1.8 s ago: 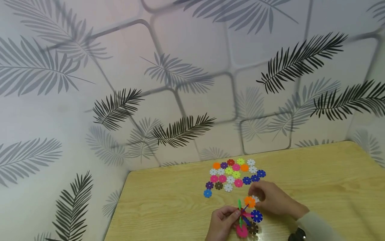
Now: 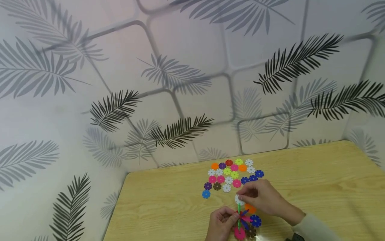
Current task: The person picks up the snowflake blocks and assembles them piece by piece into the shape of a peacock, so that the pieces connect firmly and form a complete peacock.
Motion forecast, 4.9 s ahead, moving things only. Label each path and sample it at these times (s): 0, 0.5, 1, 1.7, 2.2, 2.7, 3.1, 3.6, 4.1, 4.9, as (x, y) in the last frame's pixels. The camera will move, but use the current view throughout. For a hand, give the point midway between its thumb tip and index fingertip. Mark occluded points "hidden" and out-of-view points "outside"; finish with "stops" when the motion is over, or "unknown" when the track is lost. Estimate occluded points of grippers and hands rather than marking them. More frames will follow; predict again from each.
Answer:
multicolored snowflake block assembly: (245, 220) (245, 220) (240, 208) (234, 203) stops
white snowflake block: (239, 199) (239, 200) (226, 198) (219, 207) (219, 210) stops
dark blue snowflake block: (245, 180) (245, 180) (245, 180) (245, 180) (245, 180) (245, 180) (246, 185) (255, 200) (258, 206) (257, 210)
left hand: (236, 207) (235, 205) (234, 202) (233, 199) stops
right hand: (235, 192) (234, 192) (236, 180) (243, 178) (243, 180) (242, 180) (242, 183) (251, 198) (257, 201) (256, 203)

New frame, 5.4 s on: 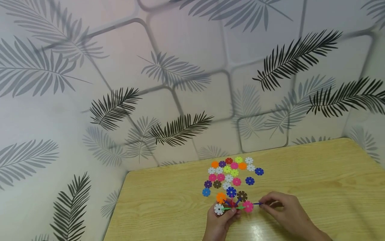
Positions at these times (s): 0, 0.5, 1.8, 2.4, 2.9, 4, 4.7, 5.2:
dark blue snowflake block: (250, 181) (250, 181) (250, 181) (256, 192) (257, 197) (252, 197) stops
right hand: (255, 198) (255, 201) (247, 180) (249, 189) (253, 190) (248, 189) stops

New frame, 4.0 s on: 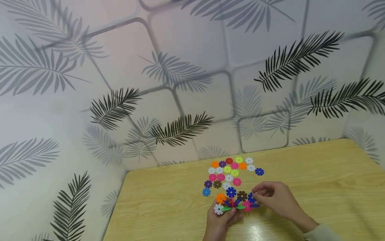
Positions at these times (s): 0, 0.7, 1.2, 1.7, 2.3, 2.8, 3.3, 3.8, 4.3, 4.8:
dark blue snowflake block: (259, 171) (259, 171) (259, 171) (259, 171) (259, 171) (259, 171) (259, 171) (258, 180) (260, 183) (248, 183)
right hand: (248, 189) (247, 191) (248, 190) (246, 190) (252, 173) (254, 175) (254, 174) (252, 176) (253, 180) (245, 177)

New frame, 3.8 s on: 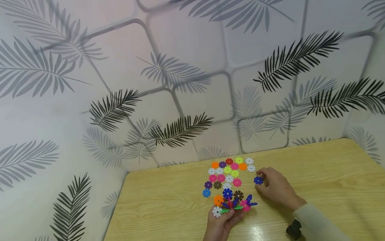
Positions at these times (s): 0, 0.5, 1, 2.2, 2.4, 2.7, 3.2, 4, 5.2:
dark blue snowflake block: (258, 180) (260, 184) (248, 184) (243, 192) (242, 193) (244, 193) (246, 190) (249, 198) (250, 197)
right hand: (252, 177) (253, 180) (245, 178) (241, 184) (241, 185) (242, 185) (243, 185) (244, 192) (247, 191)

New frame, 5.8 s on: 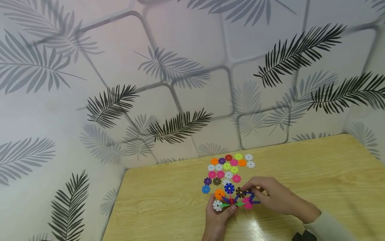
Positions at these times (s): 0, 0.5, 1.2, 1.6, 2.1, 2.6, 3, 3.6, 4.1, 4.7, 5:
white snowflake block: (251, 164) (251, 164) (255, 175) (257, 181) (258, 186) (249, 186) (248, 188) (247, 189) (247, 191) (244, 186) (245, 186)
right hand: (242, 184) (245, 170) (247, 170) (250, 178) (253, 180) (245, 178) (244, 179) (244, 180) (243, 182) (242, 173) (237, 171)

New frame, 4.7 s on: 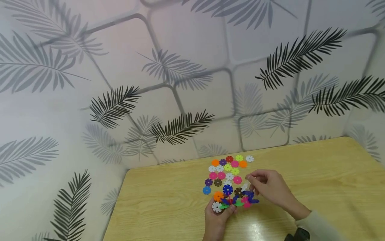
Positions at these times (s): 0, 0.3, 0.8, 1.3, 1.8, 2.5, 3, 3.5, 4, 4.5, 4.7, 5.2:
multicolored snowflake block assembly: (231, 200) (232, 200) (232, 200) (232, 200) (236, 202) (237, 203) (236, 203) (237, 203) (239, 204) stops
white snowflake block: (217, 207) (217, 206) (218, 207) (218, 206) (219, 202) (219, 195) (218, 194) (219, 194) stops
dark blue snowflake block: (254, 201) (255, 203) (255, 204) (257, 205) (258, 215) (252, 223) (251, 222) (252, 221) (251, 225) stops
dark blue snowflake block: (250, 197) (252, 198) (252, 198) (253, 200) (256, 209) (253, 216) (251, 215) (253, 214) (254, 218) stops
dark blue snowflake block: (248, 193) (250, 194) (250, 194) (251, 195) (255, 204) (253, 211) (252, 210) (253, 209) (254, 213) stops
white snowflake block: (245, 187) (246, 187) (246, 188) (247, 189) (253, 197) (254, 204) (253, 204) (255, 202) (256, 208) stops
pink snowflake block: (237, 180) (237, 180) (241, 184) (245, 187) (250, 190) (252, 197) (250, 198) (251, 194) (254, 200) stops
white snowflake block: (250, 159) (250, 159) (250, 159) (250, 159) (250, 159) (250, 159) (250, 159) (250, 159) (250, 159) (248, 159) (250, 164) (256, 172)
right hand: (242, 174) (238, 172) (240, 184) (242, 184) (248, 183) (250, 190) (248, 192) (249, 186) (247, 165) (243, 163) (244, 165) (249, 170)

